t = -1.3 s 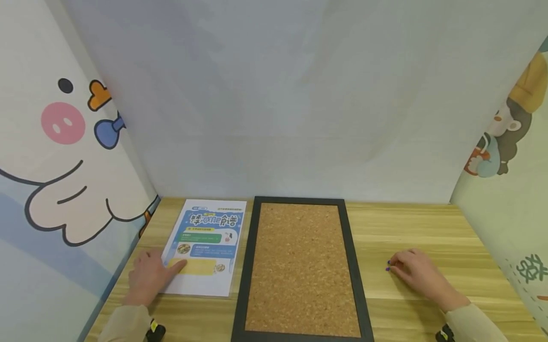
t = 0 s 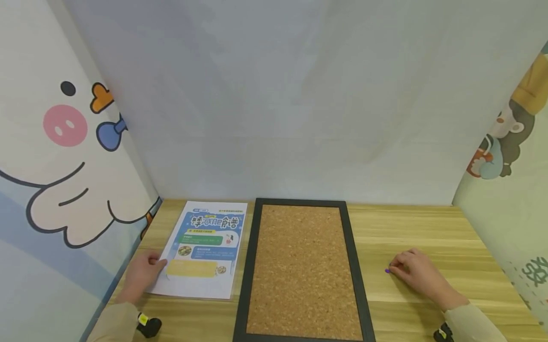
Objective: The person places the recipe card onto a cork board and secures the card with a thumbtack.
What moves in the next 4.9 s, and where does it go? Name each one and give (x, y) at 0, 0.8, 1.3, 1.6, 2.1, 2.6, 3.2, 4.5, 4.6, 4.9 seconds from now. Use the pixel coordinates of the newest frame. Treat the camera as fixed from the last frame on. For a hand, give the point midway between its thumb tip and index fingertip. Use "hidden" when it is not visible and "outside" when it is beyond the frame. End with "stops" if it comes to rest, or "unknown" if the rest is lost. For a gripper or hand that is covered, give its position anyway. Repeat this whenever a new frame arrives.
laminated recipe card: (204, 247) (203, 246) (202, 246) (202, 246) (199, 243) (196, 239) (213, 230) (282, 251) (286, 250) (294, 249)
left hand: (165, 254) (163, 250) (162, 249) (163, 250) (160, 250) (161, 247) (175, 243) (237, 254) (242, 255) (252, 256)

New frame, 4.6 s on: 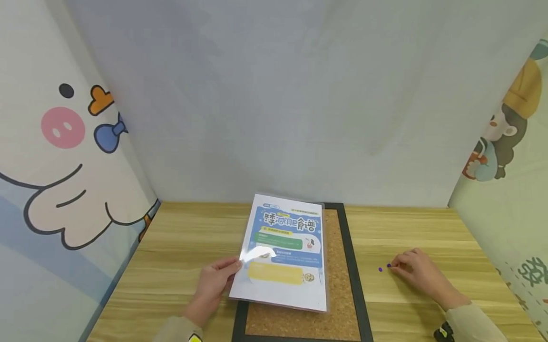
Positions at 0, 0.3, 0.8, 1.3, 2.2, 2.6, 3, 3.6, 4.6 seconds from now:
laminated recipe card: (283, 252) (292, 250) (297, 255) (299, 260) stops
green thumbtack: hidden hidden hidden hidden hidden hidden hidden (362, 246) (310, 220)
left hand: (240, 256) (250, 258) (256, 261) (258, 263) (257, 262) (259, 262) stops
right hand: (381, 263) (381, 264) (379, 263) (379, 263) (381, 263) (381, 262) (378, 260) (354, 243) (304, 218)

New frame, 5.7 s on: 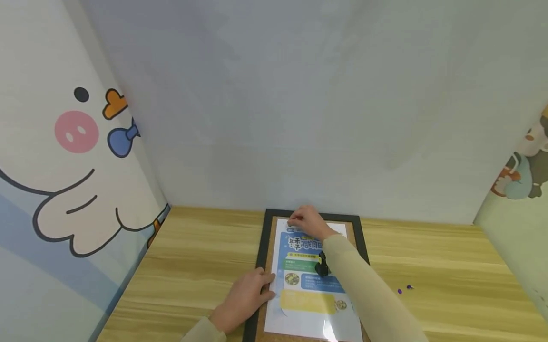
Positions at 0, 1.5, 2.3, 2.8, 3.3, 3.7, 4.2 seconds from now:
right hand: (285, 220) (280, 218) (281, 219) (280, 219) (282, 218) (289, 217) (298, 218)

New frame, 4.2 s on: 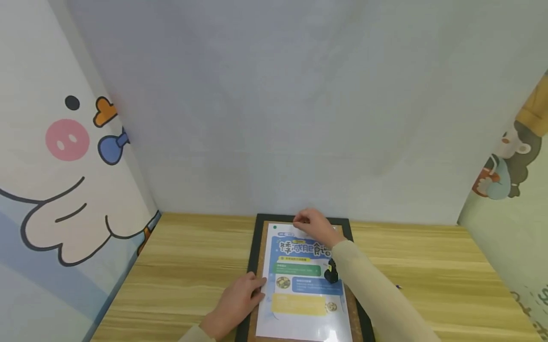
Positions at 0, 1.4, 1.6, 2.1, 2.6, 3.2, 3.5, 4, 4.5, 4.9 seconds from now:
right hand: (289, 221) (332, 235) (340, 239) (363, 252) (380, 267) (388, 275) (388, 277) (389, 280) stops

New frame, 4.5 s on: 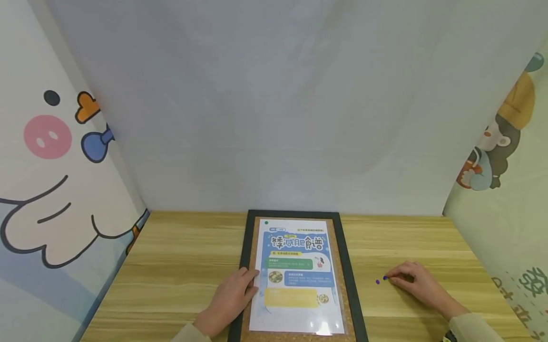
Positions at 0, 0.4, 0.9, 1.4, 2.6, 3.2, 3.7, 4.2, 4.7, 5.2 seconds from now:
pink thumbtack: hidden hidden (380, 265) (360, 246) (324, 224) stops
right hand: (378, 272) (378, 272) (370, 260) (351, 241) (318, 220) stops

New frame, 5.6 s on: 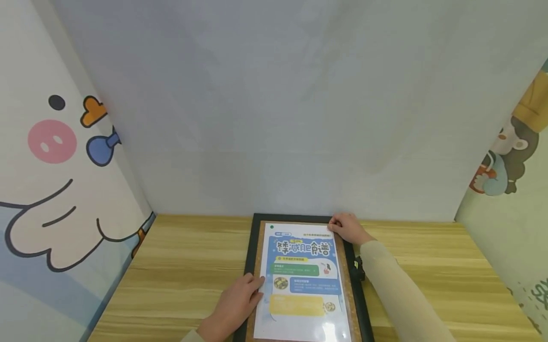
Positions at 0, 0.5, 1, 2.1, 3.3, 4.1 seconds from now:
right hand: (323, 224) (324, 225) (325, 225) (368, 252) (383, 276) (385, 274)

